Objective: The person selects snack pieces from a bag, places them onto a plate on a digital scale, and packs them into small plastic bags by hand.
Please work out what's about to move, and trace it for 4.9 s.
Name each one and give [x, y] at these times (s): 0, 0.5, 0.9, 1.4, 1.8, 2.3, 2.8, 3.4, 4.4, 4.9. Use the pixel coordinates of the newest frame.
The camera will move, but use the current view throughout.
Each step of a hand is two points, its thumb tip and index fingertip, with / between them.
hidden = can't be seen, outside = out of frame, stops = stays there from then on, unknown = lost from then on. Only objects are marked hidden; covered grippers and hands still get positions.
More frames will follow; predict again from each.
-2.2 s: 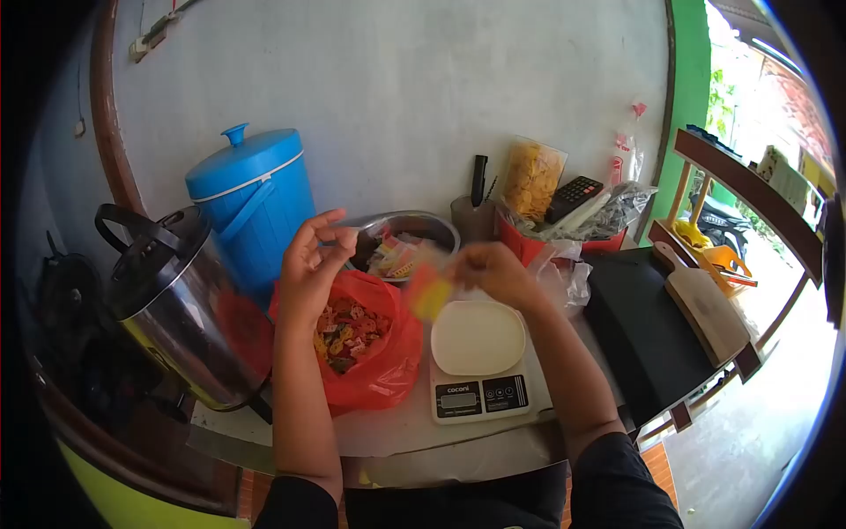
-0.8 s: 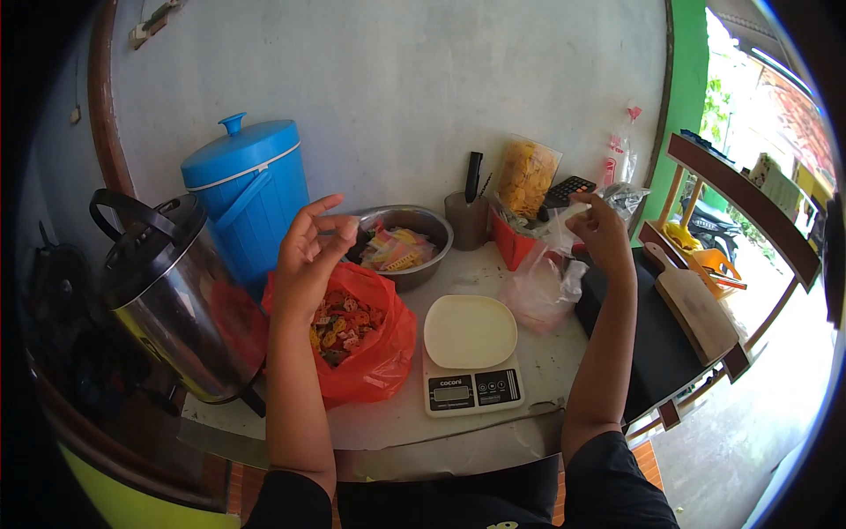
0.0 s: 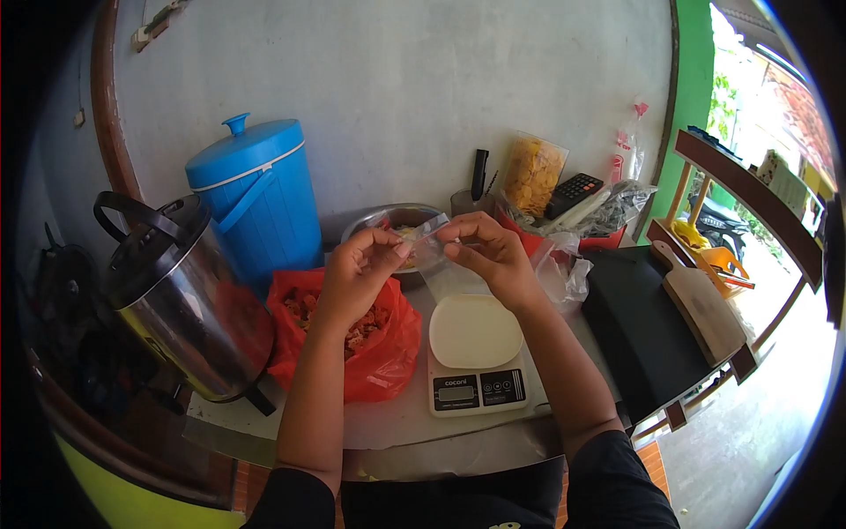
small clear zip bag: [430, 251] [415, 264] [322, 252] [292, 252] [286, 255] [286, 256] [291, 257] stops
red snack stick: hidden hidden hidden hidden hidden [410, 300] [474, 334] stops
red snack stick: hidden hidden hidden hidden hidden hidden hidden hidden [409, 317] [473, 320]
left hand: [405, 247]/[403, 246] [392, 242]/[382, 239] [311, 234]/[300, 224] [287, 238]/[272, 227] [284, 237]/[272, 229] [284, 237]/[272, 230] [287, 239]/[275, 228] [293, 238]/[282, 230] stops
right hand: [449, 251]/[443, 237] [437, 264]/[425, 245] [391, 314]/[379, 302] [360, 324]/[349, 320] [347, 330]/[337, 319] [416, 314]/[411, 292] [387, 383]/[365, 358] [389, 399]/[374, 375] [400, 326]/[396, 316] [358, 356]/[341, 339]

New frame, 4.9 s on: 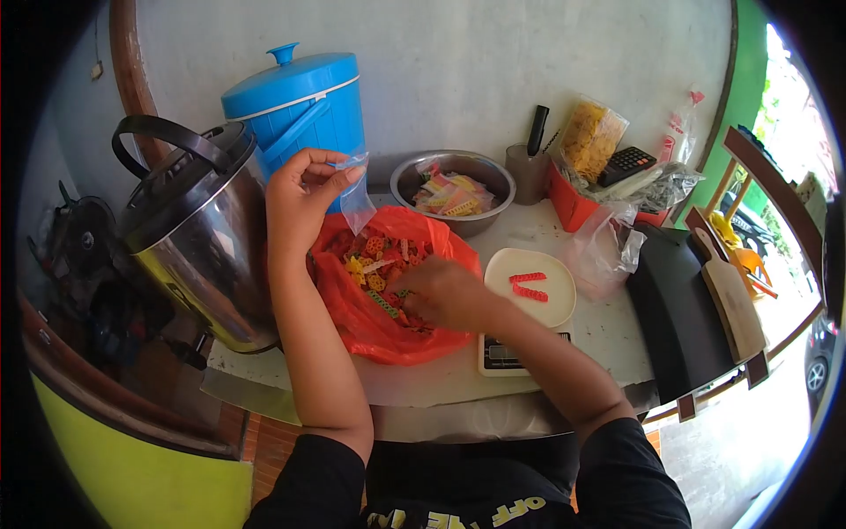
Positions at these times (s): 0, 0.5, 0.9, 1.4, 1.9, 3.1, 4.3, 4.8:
small clear zip bag: [354, 196] [359, 194] [357, 193] [358, 192] [450, 209] [496, 234] [497, 227] [498, 226]
red snack stick: [527, 278] [527, 278] [527, 278] [527, 278] [527, 278] [527, 278] [555, 199] [547, 200]
green snack stick: [383, 304] [392, 288] [539, 288] stops
white snack stick: [378, 266] [378, 266] [378, 266] [488, 255] [568, 247] [589, 237] [573, 235] [581, 241]
left hand: [357, 172]/[342, 163] [363, 169]/[347, 163] [360, 169]/[344, 161] [357, 168]/[343, 161] [450, 190]/[439, 178] [505, 217]/[499, 209] [508, 221]/[491, 199] [512, 232]/[495, 190]
right hand: [413, 306]/[396, 287] [415, 292]/[410, 283] [526, 243]/[524, 230] [394, 287]/[387, 278] [540, 247]/[535, 235] [550, 230]/[545, 219] [574, 204]/[568, 187] [573, 205]/[569, 188]

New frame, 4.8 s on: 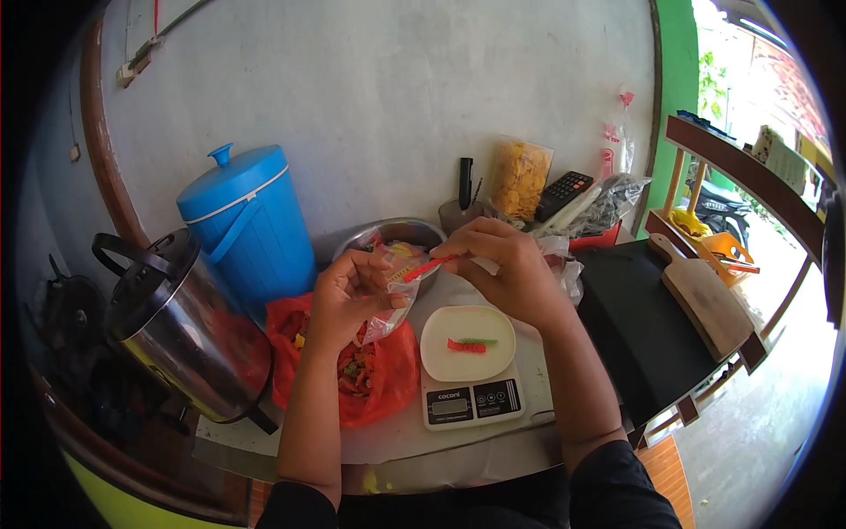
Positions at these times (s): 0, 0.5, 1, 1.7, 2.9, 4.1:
small clear zip bag: [391, 299] [391, 305] [396, 305] [407, 291] [392, 291] [395, 287]
red snack stick: [424, 268] [423, 279] [422, 280] [408, 297] [396, 296] [387, 302]
green snack stick: [477, 341] [477, 341] [477, 341] [477, 341] [448, 244] [400, 282]
left hand: [405, 302]/[384, 266] [395, 287]/[382, 273] [401, 278]/[397, 275] [400, 273]/[397, 262] [394, 277]/[384, 253] [382, 266]/[379, 262]
right hand: [456, 266]/[445, 252] [453, 281]/[438, 265] [439, 280]/[439, 261] [432, 278]/[433, 260] [461, 231]/[464, 216] [428, 289]/[428, 275]

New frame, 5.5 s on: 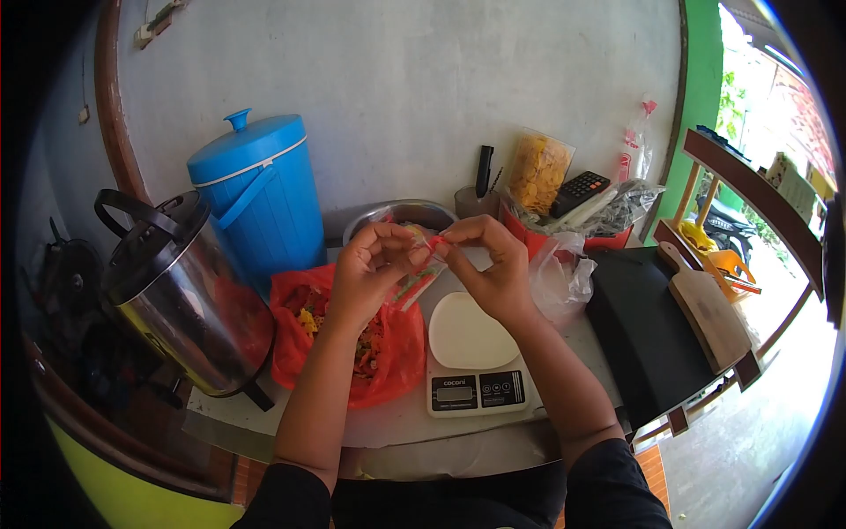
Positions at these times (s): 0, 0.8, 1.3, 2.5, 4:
small clear zip bag: [418, 275] [426, 272] [425, 272] [441, 277] [433, 288]
red snack stick: [435, 246] [442, 285] [440, 285] [452, 284] [446, 297]
red snack stick: [411, 286] [430, 282] [430, 281] [436, 282] [427, 296]
green snack stick: [414, 280] [433, 281] [433, 281] [444, 281] [438, 294]
left hand: [420, 253]/[409, 237] [419, 248]/[422, 245] [421, 252]/[420, 249] [427, 259]/[422, 257] [426, 259]/[421, 262]
right hand: [445, 252]/[452, 241] [453, 246]/[459, 225] [451, 247]/[459, 246] [451, 268]/[469, 256] [441, 268]/[444, 258]

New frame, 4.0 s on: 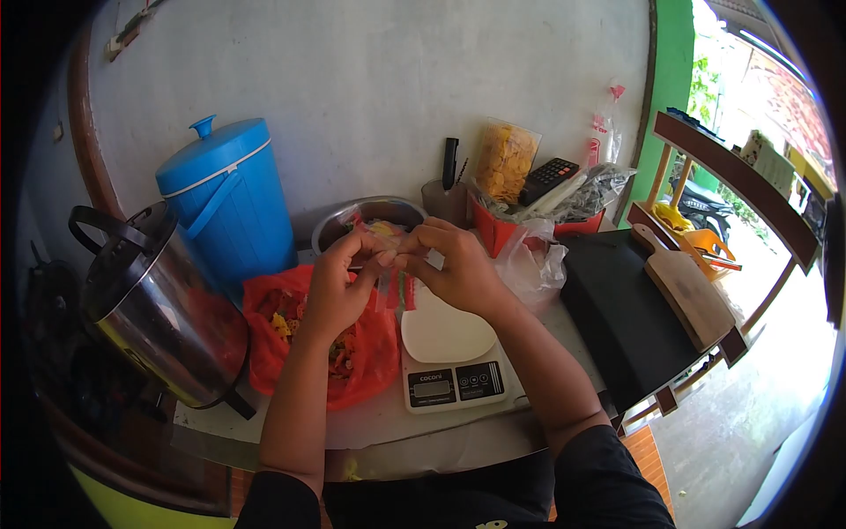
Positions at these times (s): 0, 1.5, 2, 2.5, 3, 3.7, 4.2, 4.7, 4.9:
small clear zip bag: [394, 282] [384, 234] stops
small clear zip bag: hidden hidden hidden hidden hidden [528, 197] [409, 230] [388, 234] [392, 237]
spare clear zip bag: hidden hidden hidden hidden hidden [559, 183] [451, 211] [438, 219] [439, 220]
translucent plastic carrier bag: [531, 263] [531, 263] [531, 263] [520, 278] [525, 273] [540, 264] stops
left hand: [389, 254]/[384, 258] [235, 206]/[226, 187] [227, 208]/[219, 188] [253, 210]/[242, 185] [259, 210]/[246, 184] [327, 228]/[309, 189] [386, 249]/[369, 216] [375, 246]/[357, 209] [392, 262]/[372, 216]
right hand: [405, 262]/[408, 251] [445, 222]/[439, 201] [533, 209]/[530, 202] [523, 291]/[525, 277] [547, 244]/[549, 220] [562, 185]/[561, 163] [446, 212]/[450, 199] [436, 216]/[444, 207] [435, 215]/[437, 206]

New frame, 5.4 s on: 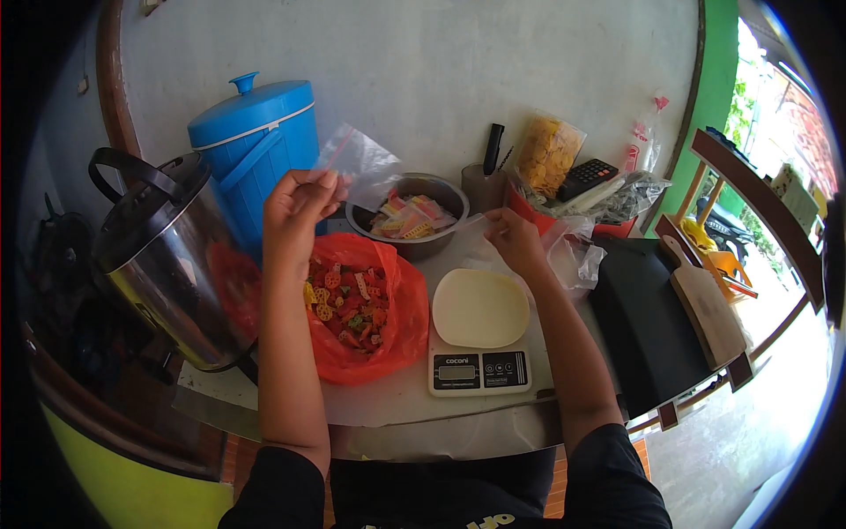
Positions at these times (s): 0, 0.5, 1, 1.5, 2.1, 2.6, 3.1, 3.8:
small clear zip bag: [357, 165] [327, 191] [300, 203] [299, 204] [307, 205] [305, 207] [316, 209] [317, 211]
spare clear zip bag: [478, 231] [476, 249] [467, 254] [467, 254] hidden hidden hidden hidden
curved orange snack piece: hidden hidden hidden [348, 308] [442, 303] stops
red plastic bag of snacks: [357, 308] [357, 308] [357, 308] [357, 308] [357, 308] [330, 294] [345, 318] [347, 316]
left hand: [332, 177]/[332, 174] [309, 188]/[301, 174] [291, 200]/[280, 191] [288, 200]/[277, 190] [297, 198]/[286, 187] [293, 199]/[283, 189] [304, 202]/[292, 189] [306, 202]/[294, 191]
right hand: [493, 234]/[490, 216] [492, 252]/[486, 232] [364, 324]/[347, 319] [373, 309]/[366, 296] [449, 284]/[448, 266] [391, 295]/[376, 265] [374, 423]/[366, 384] [364, 357]/[359, 341]

